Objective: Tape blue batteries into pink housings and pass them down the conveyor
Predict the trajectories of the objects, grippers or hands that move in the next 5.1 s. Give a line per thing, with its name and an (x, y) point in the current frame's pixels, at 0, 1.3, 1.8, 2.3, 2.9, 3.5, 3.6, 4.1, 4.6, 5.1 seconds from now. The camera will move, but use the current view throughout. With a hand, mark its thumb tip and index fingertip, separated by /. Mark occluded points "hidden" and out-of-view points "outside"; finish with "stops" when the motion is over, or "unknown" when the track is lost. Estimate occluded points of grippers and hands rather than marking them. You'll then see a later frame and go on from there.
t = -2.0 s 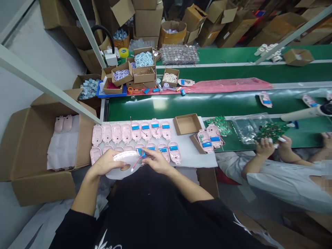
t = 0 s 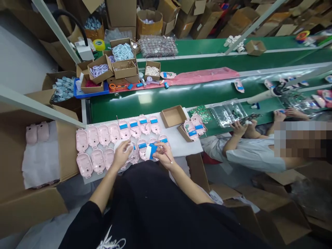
blue battery with wire: (152, 152) (149, 153) (140, 154) (148, 158) (144, 164) (148, 169) (149, 168) (146, 162) (152, 187) (152, 198)
left hand: (131, 147)/(130, 141) (148, 153)/(148, 147) unknown
right hand: (152, 156)/(154, 146) (144, 162)/(148, 156) (140, 161)/(141, 154) (144, 165)/(147, 159) (143, 170)/(145, 161) (149, 177)/(151, 165) (149, 177)/(152, 164) (151, 159)/(142, 152) (162, 196)/(139, 184) (147, 222)/(130, 199)

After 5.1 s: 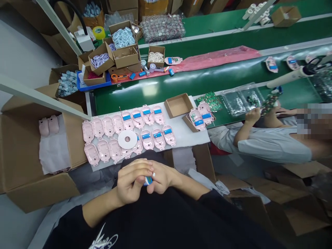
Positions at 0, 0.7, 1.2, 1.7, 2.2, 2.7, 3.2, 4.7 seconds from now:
white tape roll: (127, 139) (127, 139) (127, 139) (127, 139) (127, 139) (127, 140) (128, 147) (75, 170)
blue battery with wire: (148, 181) (138, 179) (135, 174) (139, 163) (161, 138) (154, 136) (145, 139) (113, 122)
left hand: (143, 179)/(154, 174) (133, 170)/(137, 152) (131, 165)/(132, 150) (132, 172)/(133, 170) (106, 187)/(105, 191) (128, 150)/(130, 142) (131, 157)/(133, 148) (92, 176)/(86, 172)
right hand: (144, 201)/(129, 181) (142, 197)/(129, 178) (146, 184)/(125, 168) (151, 170)/(135, 158) (172, 142)/(162, 132) (155, 139)/(155, 130) (145, 144)/(145, 135) (118, 123)/(116, 123)

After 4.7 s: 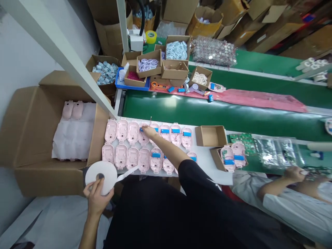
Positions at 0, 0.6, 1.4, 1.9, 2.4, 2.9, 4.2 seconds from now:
white tape roll: (101, 178) (132, 184) (152, 156) (160, 158) (171, 160) stops
blue battery with wire: (142, 129) (144, 129) (147, 129) (149, 125) (152, 127) (166, 142) (161, 131)
pink plastic housing: (144, 135) (144, 135) (144, 135) (145, 130) (148, 132) (162, 145) (159, 135)
left hand: (110, 185)/(105, 179) (126, 186)/(121, 176) (135, 158)/(130, 150) (154, 126)/(146, 115) (156, 128)/(150, 118) (165, 137)/(162, 130) (142, 158)/(139, 163)
right hand: (145, 131)/(141, 129) (142, 130)/(141, 130) (167, 150)/(164, 148) (207, 192)/(201, 188) (203, 192)/(197, 188) (164, 147)/(164, 144) (162, 142)/(161, 143)

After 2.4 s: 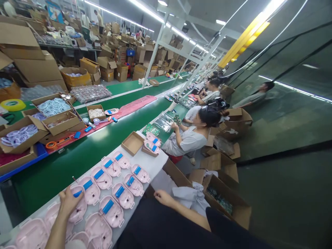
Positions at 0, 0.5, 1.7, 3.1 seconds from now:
blue battery with wire: (77, 194) (90, 204) (88, 190) hidden
pink plastic housing: (77, 204) (92, 209) (91, 195) hidden
small shallow cardboard tray: (133, 142) (133, 142) (133, 142) (176, 212)
left hand: (82, 191)/(71, 187) (88, 199)/(85, 192) outside unknown
right hand: (157, 197)/(153, 199) (92, 211)/(92, 207) (99, 198)/(99, 199) (194, 239)/(195, 242)

